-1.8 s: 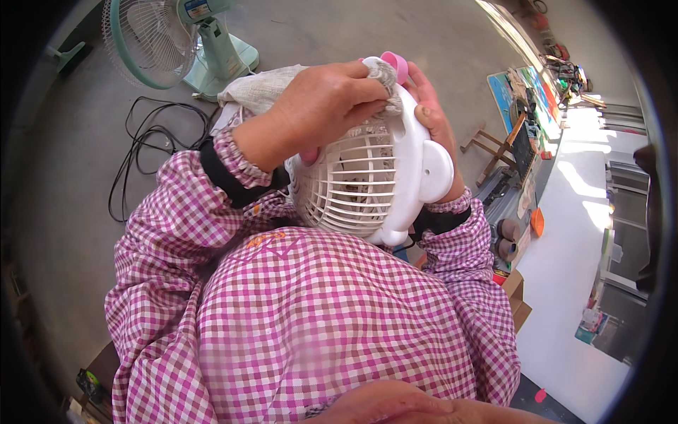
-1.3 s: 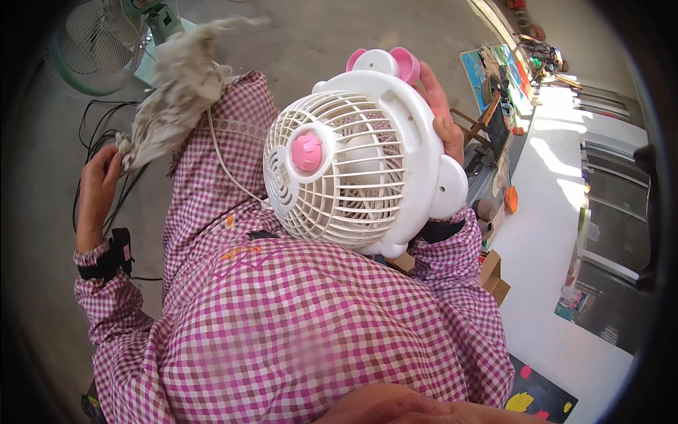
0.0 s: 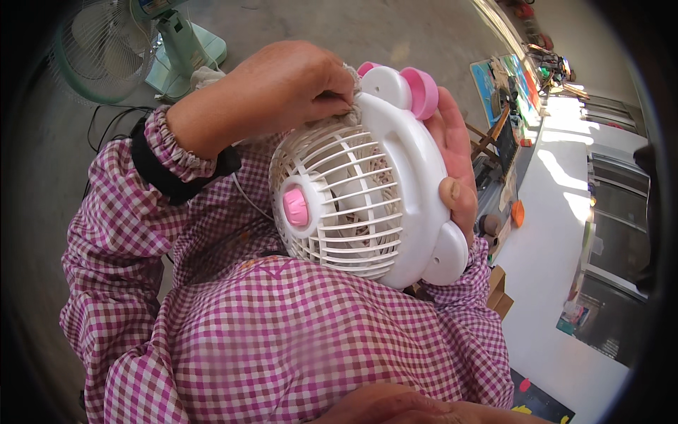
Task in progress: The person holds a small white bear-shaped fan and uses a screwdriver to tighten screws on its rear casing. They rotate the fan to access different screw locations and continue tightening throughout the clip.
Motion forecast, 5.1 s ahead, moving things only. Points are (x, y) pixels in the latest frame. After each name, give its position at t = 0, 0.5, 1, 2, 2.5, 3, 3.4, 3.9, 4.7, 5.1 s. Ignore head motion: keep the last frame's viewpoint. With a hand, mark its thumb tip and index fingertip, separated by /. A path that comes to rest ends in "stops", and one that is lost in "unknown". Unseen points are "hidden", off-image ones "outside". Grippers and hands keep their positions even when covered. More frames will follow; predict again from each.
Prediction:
white and pink bear-shaped fan: (366, 185) (367, 216) (366, 208) (374, 215) (366, 210) (385, 218) (380, 210) (381, 209) (362, 201) (349, 205)
off-white cleaning rag: (209, 78) (248, 132) (253, 126) (173, 154) (238, 136) (221, 124) (231, 119) (243, 113) (301, 131) (196, 108)
left hand: (336, 107)/(336, 99) (311, 159)/(310, 153) (355, 167)/(362, 162) (166, 147)/(167, 142) (233, 124)/(231, 118) (364, 159)/(368, 154) (348, 150)/(349, 141) (360, 155)/(370, 145) (294, 120)/(309, 113) (296, 136)/(306, 128)
right hand: (464, 184)/(434, 84) (438, 261)/(444, 166) (443, 243)/(448, 142) (475, 260)/(480, 143) (466, 281)/(486, 141) (466, 295)/(492, 162) (461, 269)/(473, 145) (458, 260)/(470, 137) (460, 263)/(476, 150) (444, 271)/(470, 145)

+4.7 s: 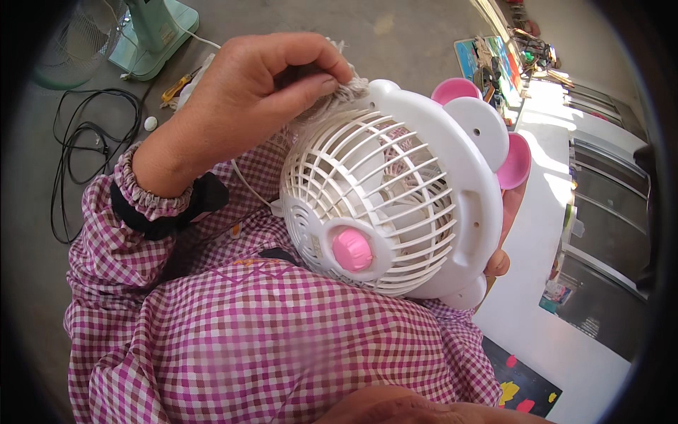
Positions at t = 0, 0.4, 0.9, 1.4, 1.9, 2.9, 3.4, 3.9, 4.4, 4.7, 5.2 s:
white and pink bear-shaped fan: (394, 191) (383, 194) (406, 203) (399, 201) (384, 198) (362, 203) (332, 235) (394, 225) (384, 230) (387, 262) (460, 221)
off-white cleaning rag: (334, 98) (206, 68) (149, 144) (333, 115) (228, 73) (156, 128) (152, 100) (66, 170) (43, 195) (33, 209) (33, 209)
yellow-handled screwdriver: (178, 87) (178, 87) (178, 87) (178, 87) (178, 87) (178, 87) (178, 87) (178, 87) (178, 87) (97, 51) (133, 31)
left hand: (326, 83)/(346, 77) (317, 109)/(329, 100) (130, 168)/(129, 164) (330, 111)/(358, 109) (334, 133)/(348, 133) (101, 189)/(102, 186) (117, 133)/(112, 111) (25, 224)/(25, 197) (74, 104)/(72, 83) (70, 69)/(69, 58) (130, 26)/(135, 20)
right hand: (516, 264)/(512, 144) (513, 272)/(510, 138) (513, 282)/(520, 172) (501, 296)/(521, 171) (496, 270)/(501, 155) (520, 296)/(512, 138) (521, 350)/(515, 141) (549, 223)/(492, 159) (546, 277)/(511, 161) (551, 318)/(531, 177) (550, 278)/(522, 163)

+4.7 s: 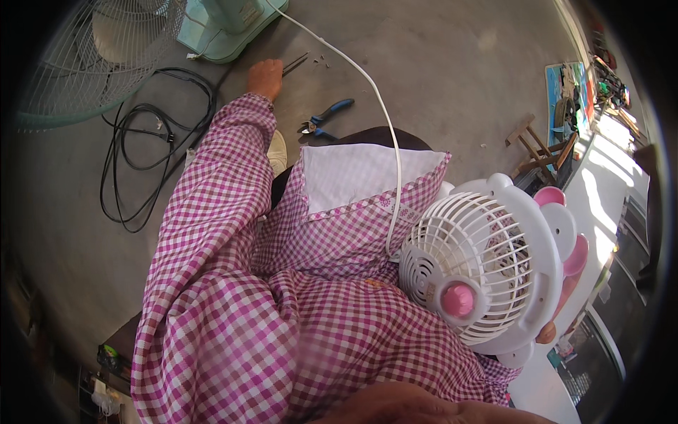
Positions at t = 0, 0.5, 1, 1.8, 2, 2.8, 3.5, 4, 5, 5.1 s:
white and pink bear-shaped fan: (485, 265) (528, 255) (542, 265) (514, 251) (511, 248) (562, 254) (563, 267) (556, 257) (537, 246) (527, 242)
yellow-handled screwdriver: (286, 68) (316, 65) (344, 70) (336, 54) (324, 67) (469, 116) (510, 160) (472, 190) (452, 184) (448, 186)
small metal screw: hidden hidden hidden hidden hidden hidden (627, 175) (611, 189) (572, 215) (561, 210)
small metal screw: hidden hidden hidden hidden hidden (584, 204) (586, 219) (587, 227) (591, 225) (584, 220)
left hand: (280, 76)/(279, 68) (335, 68)/(339, 65) (373, 77)/(374, 76) (346, 58)/(347, 56) (347, 78)/(344, 74) (580, 205)/(578, 198) (591, 230)/(593, 219) (543, 240)/(556, 227) (520, 229)/(533, 215) (510, 225)/(522, 212)
right hand: (564, 307)/(576, 236) (576, 301)/(578, 231) (575, 297)/(579, 240) (571, 294)/(586, 235) (571, 297)/(587, 241) (593, 263)/(584, 232) (586, 235)/(588, 230) (587, 230)/(587, 226) (592, 230)/(591, 223) (585, 227)/(584, 221)

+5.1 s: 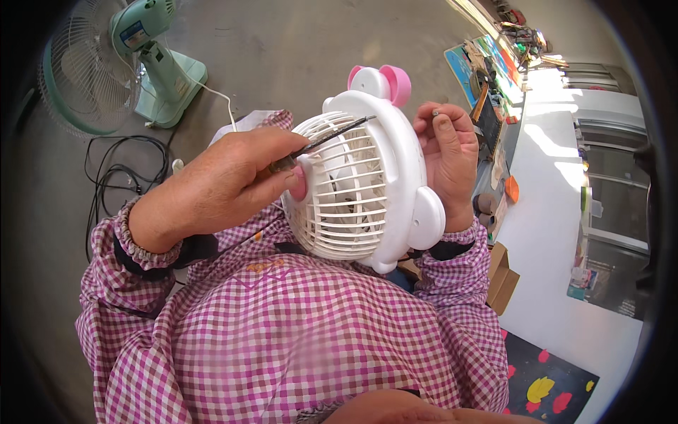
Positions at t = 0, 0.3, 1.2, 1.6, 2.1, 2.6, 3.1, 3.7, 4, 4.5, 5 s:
white and pink bear-shaped fan: (360, 178) (332, 181) (310, 192) (311, 192) (313, 192) (316, 193) (328, 197) (337, 184) (334, 183) (328, 175) (327, 181)
yellow-handled screwdriver: (295, 157) (271, 169) (281, 174) (285, 171) (291, 169) (279, 172) (292, 165) (335, 140) (331, 138) (304, 134) (284, 141)
small metal screw: (373, 117) (319, 145) (290, 171) (296, 169) (301, 167) (285, 171) hidden hidden hidden hidden hidden
left hand: (294, 179)/(310, 151) (259, 190)/(278, 159) (259, 188)/(280, 165) (256, 192)/(278, 166) (258, 188)/(279, 171) (256, 191)/(276, 168) (254, 179)/(278, 159) (280, 159)/(317, 118) (275, 155)/(310, 119) (285, 143)/(295, 119) (261, 150)/(271, 134)
right hand: (441, 119)/(436, 112) (399, 136)/(399, 127) (355, 152)/(334, 146) (358, 151)/(337, 145) unknown

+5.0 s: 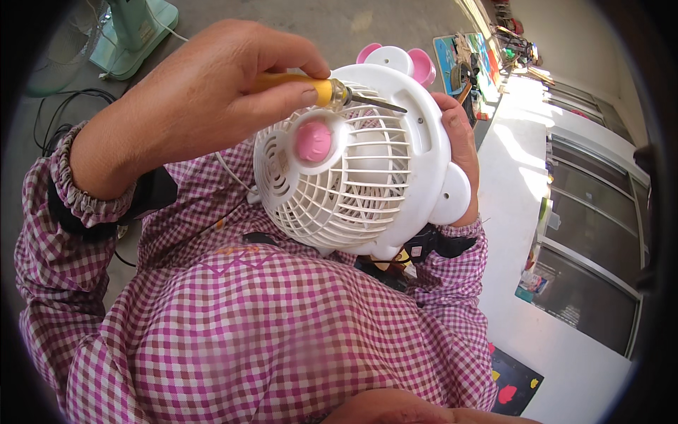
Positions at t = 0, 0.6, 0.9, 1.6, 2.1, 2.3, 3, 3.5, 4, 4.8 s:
white and pink bear-shaped fan: (355, 159) (347, 158) (344, 158) (341, 157) (340, 157) (339, 157) (345, 160) (345, 159) (353, 158) (376, 156)
yellow-handled screwdriver: (334, 93) (330, 105) (323, 106) (318, 108) (315, 108) (316, 106) (312, 119) (314, 117) (324, 116) (350, 102)
small metal screw: hidden hidden hidden hidden hidden hidden (393, 128) (394, 127) (408, 127) (446, 116)
left hand: (297, 96)/(313, 79) (294, 110)/(313, 95) (294, 113)/(311, 96) (285, 113)/(306, 94) (289, 115)/(306, 94) (285, 113)/(302, 93) (280, 134)/(301, 103) (280, 133)/(303, 101) (286, 132)/(311, 102) (318, 115)/(335, 88)
right hand: (446, 109)/(429, 95) (437, 117)/(425, 102) (435, 117)/(422, 102) (430, 118)/(418, 103) (429, 117)/(418, 103) (430, 117)/(418, 99) (429, 124)/(422, 101) (431, 125)/(424, 102) (448, 115)/(432, 98) (481, 116)/(459, 97)

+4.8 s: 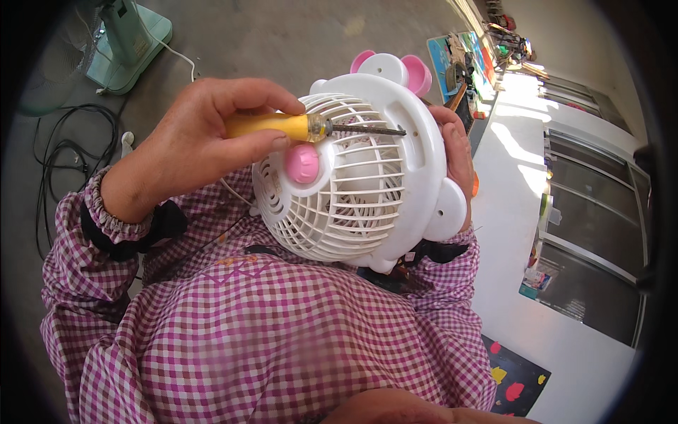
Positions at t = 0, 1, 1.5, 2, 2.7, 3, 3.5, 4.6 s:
white and pink bear-shaped fan: (353, 170) (422, 215) (472, 213) (472, 213) (472, 213) (472, 213) (472, 213) (326, 179)
yellow-handled screwdriver: (311, 127) (556, 72) (568, 92) (557, 139) (541, 124) (534, 121) (533, 119) (187, 166)
small metal screw: (402, 129) hidden (618, 105) (625, 156) (620, 149) (617, 146) (616, 136) (325, 98)
left hand: (283, 143)/(298, 116) (514, 96)/(545, 31) (547, 119)/(562, 57) (526, 177)/(565, 111) (507, 166)/(544, 95) (485, 164)/(541, 94) (473, 164)/(550, 98) (166, 212)/(166, 160)
right hand: (449, 122)/(427, 106) (523, 218)/(495, 145) (581, 140)/(566, 106) (626, 155)/(628, 142) (620, 152)/(618, 129) (619, 152)/(618, 129) (622, 151)/(608, 111) (375, 151)/(372, 87)

